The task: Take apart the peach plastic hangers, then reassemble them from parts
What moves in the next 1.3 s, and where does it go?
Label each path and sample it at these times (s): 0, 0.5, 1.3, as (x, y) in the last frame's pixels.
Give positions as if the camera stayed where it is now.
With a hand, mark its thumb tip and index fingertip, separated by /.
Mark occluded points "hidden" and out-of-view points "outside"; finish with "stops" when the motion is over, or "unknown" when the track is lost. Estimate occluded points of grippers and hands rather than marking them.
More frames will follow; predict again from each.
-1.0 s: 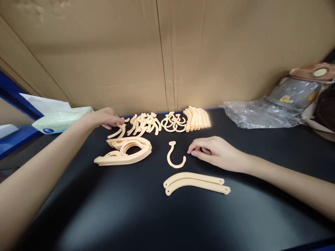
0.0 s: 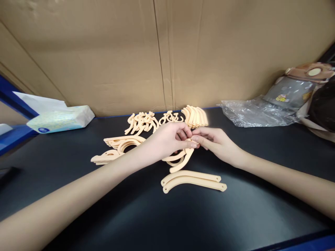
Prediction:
pair of small curved peach hanger clips: (182, 156) (191, 138) (191, 139)
left hand: (199, 146)/(193, 142) (194, 142)/(189, 148) (189, 144)/(187, 150)
right hand: (193, 138)/(191, 144) (198, 126)/(195, 128) (195, 133)/(197, 133)

